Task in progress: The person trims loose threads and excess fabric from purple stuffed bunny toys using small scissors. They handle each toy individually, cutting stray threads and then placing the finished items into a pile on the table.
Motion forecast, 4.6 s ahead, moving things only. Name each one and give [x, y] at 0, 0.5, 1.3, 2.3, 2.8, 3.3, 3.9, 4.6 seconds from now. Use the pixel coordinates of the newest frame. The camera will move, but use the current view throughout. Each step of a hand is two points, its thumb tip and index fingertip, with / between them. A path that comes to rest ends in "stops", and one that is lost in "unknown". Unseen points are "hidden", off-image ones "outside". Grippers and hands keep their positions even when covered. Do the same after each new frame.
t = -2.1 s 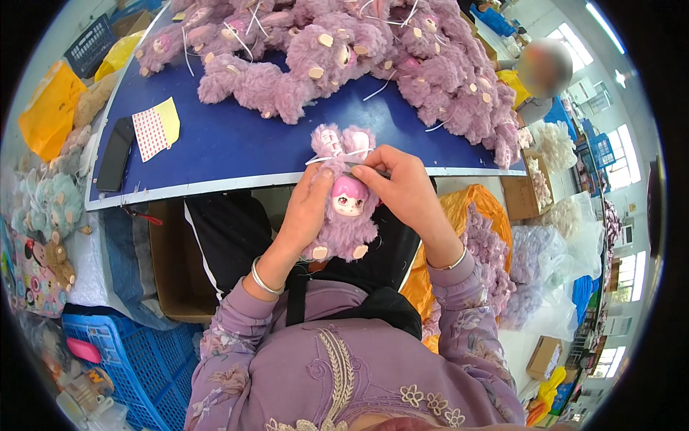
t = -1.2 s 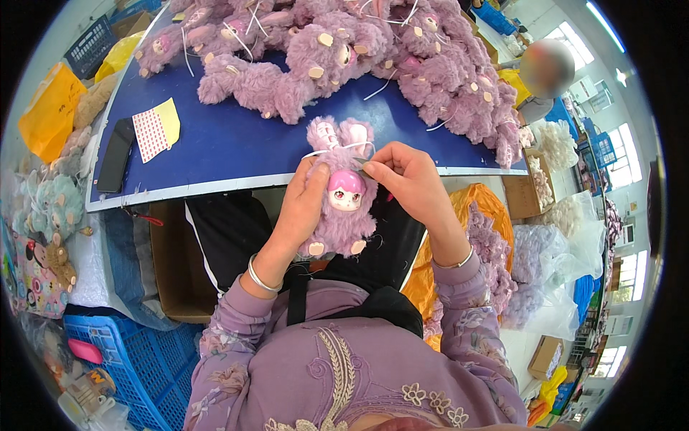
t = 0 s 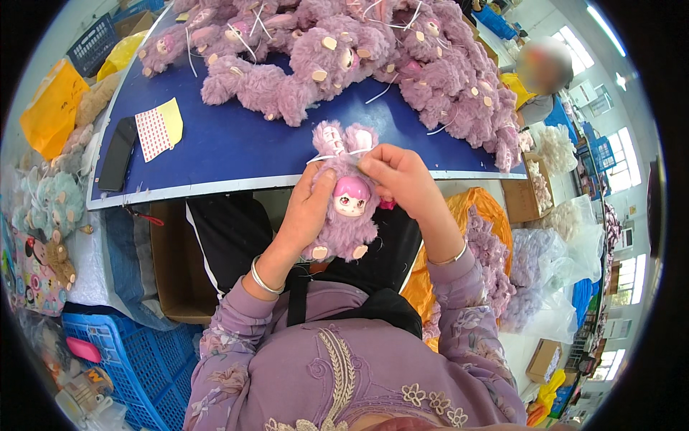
right hand: [363, 164]/[365, 169] [368, 173]/[377, 171] [366, 173]/[378, 170] [360, 175]/[366, 173] [364, 176]/[372, 175] [366, 175]/[375, 173] [365, 171]/[367, 177] [356, 185]/[361, 176]

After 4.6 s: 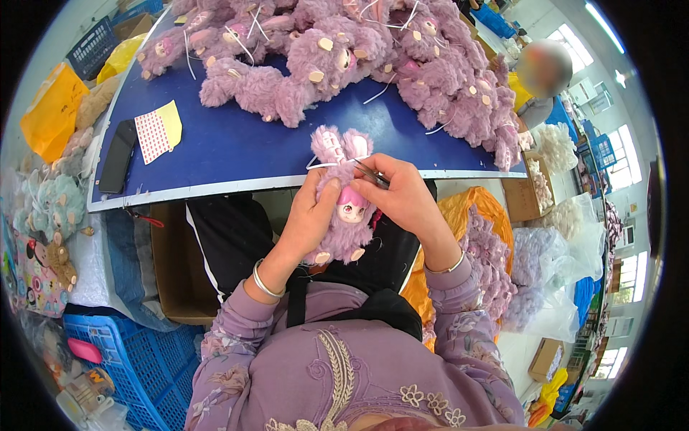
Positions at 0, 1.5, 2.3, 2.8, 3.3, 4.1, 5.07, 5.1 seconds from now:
small thread scissors with pink cord: [372, 176] [375, 179] [388, 173] [379, 190] [376, 181] [389, 189] [366, 188] [366, 188]
right hand: [355, 184]/[360, 176] [362, 186]/[363, 170] [371, 187]/[369, 189] [358, 200]/[368, 183] [360, 182]/[363, 185] [381, 193]/[389, 192] [370, 194]/[383, 193] [370, 194]/[383, 193]

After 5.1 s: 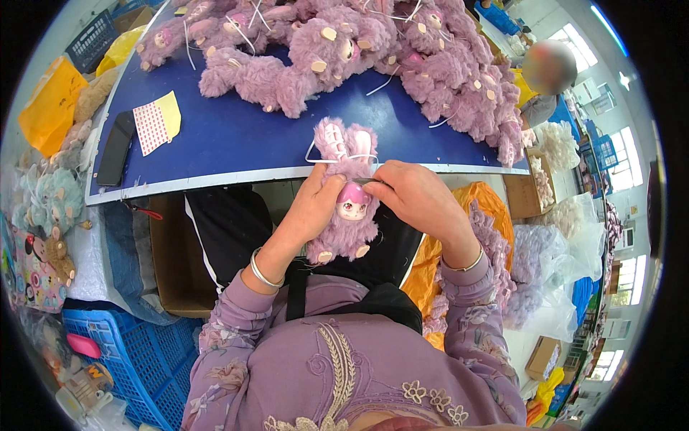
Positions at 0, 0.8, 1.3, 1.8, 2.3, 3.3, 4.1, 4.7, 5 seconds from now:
purple plush bunny: [348, 195] [349, 197] [348, 199] [349, 199] [350, 201] [373, 184] hidden hidden hidden
small thread scissors with pink cord: [368, 181] [364, 183] [369, 184] [364, 185] [366, 179] hidden [451, 171] [413, 136] [411, 135]
left hand: [340, 176]/[345, 163] [340, 181]/[347, 164] [338, 178]/[347, 171] [339, 181]/[346, 171] [336, 175]/[347, 178] [352, 173]/[358, 153] [339, 171]/[344, 171] [284, 165]/[289, 187] [288, 165]/[294, 175]
right hand: [372, 187]/[386, 186] [370, 188]/[382, 186] [371, 191]/[384, 187] [369, 191]/[384, 187] [354, 185]/[358, 174] [368, 202]/[375, 172] [442, 164]/[430, 169] [397, 129]/[392, 135] [395, 127]/[392, 133]

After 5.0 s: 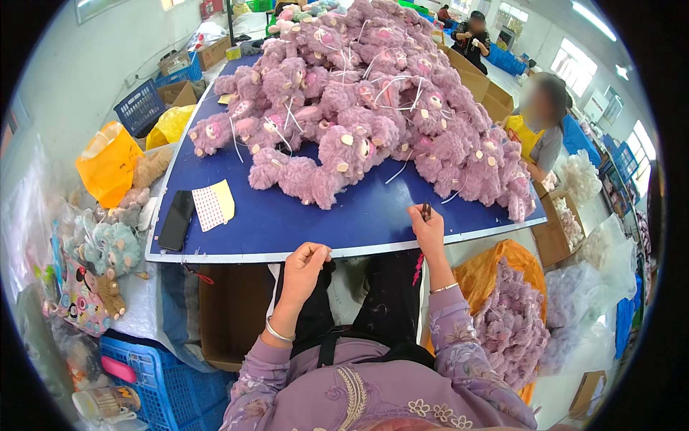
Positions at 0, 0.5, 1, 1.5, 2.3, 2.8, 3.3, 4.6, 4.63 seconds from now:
small thread scissors with pink cord: [425, 212] [433, 212] [435, 215] [422, 208] [395, 234] [372, 256] [424, 230] [406, 263] [406, 262]
purple plush bunny: [294, 177] [294, 177] [290, 172] [259, 179] [352, 199] [333, 222] [370, 215] [353, 241] [353, 241]
left hand: [323, 247]/[328, 255] [338, 244]/[341, 248] [331, 199]/[319, 167] [266, 189]/[263, 174] [346, 239]/[330, 213] [337, 262]/[321, 241] [340, 274]/[322, 235] [304, 206]/[308, 211] [305, 205]/[309, 211]
right hand: [411, 207]/[409, 213] [423, 205]/[414, 213] [426, 207]/[418, 215] [418, 200]/[408, 208] [371, 237]/[384, 218] [352, 256]/[355, 252] [398, 240]/[402, 231] [380, 277]/[389, 270] [381, 275]/[390, 268]

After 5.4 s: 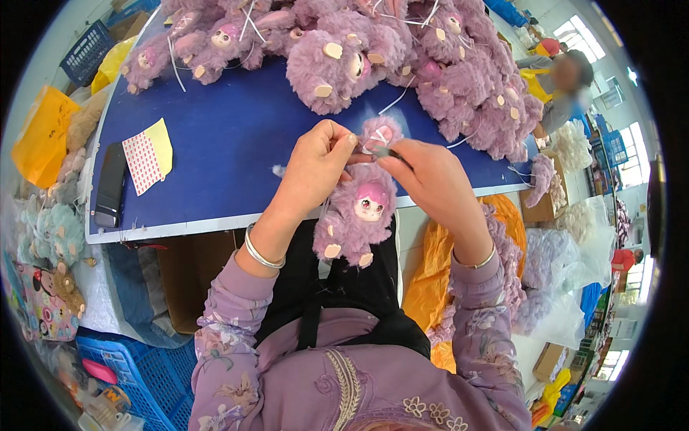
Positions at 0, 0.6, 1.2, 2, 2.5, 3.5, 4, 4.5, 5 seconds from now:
small thread scissors with pink cord: [385, 154] [380, 142] [369, 139] [422, 145] [476, 130] [411, 134] [436, 140] [422, 137] [443, 122]
purple plush bunny: [360, 196] [366, 192] [368, 194] [372, 194] [370, 193] [376, 196] stops
left hand: [353, 135]/[352, 143] [352, 133]/[353, 139] [352, 125]/[353, 138] [379, 156]/[371, 160] [371, 153]/[365, 156] [382, 152]/[371, 157] stops
right hand: [388, 160]/[400, 159] [378, 151]/[385, 151] [378, 149]/[390, 151] [402, 143]/[406, 139] [459, 138]/[451, 146] [403, 143]/[414, 138] [412, 136]/[414, 136] [408, 136]/[406, 122] [421, 124]/[419, 127]

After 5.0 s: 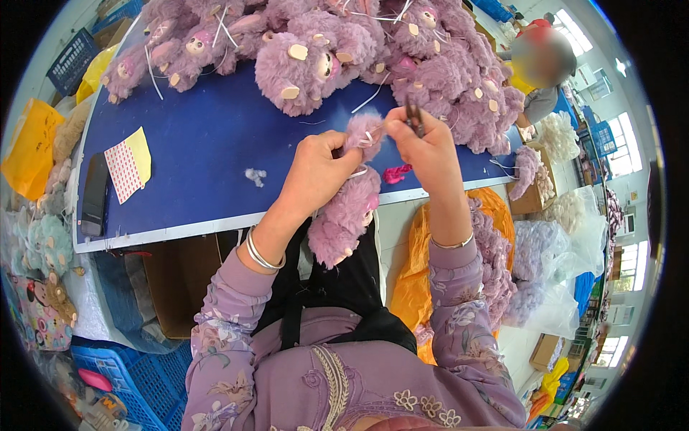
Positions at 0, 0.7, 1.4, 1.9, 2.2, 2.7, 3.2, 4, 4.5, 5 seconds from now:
small thread scissors with pink cord: [415, 119] [371, 143] [374, 141] [404, 132] [494, 117] [506, 229] [499, 292] [385, 136] [376, 127] [379, 131]
purple plush bunny: [350, 195] [350, 194] [351, 194] [351, 195] [348, 192] [358, 189] [548, 281] hidden hidden hidden
left hand: [357, 154]/[346, 160] [356, 151]/[346, 148] [361, 152]/[348, 149] [358, 153]/[349, 152] [350, 151]/[346, 155] [343, 143]/[349, 137] [323, 168]/[330, 169] [170, 286]/[166, 268] unknown
right hand: [392, 122]/[390, 124] [369, 148]/[383, 155] [368, 148]/[381, 145] [390, 125]/[394, 123] [475, 113]/[465, 111] [361, 237]/[374, 189] [513, 282]/[507, 271] [362, 130]/[365, 144] stops

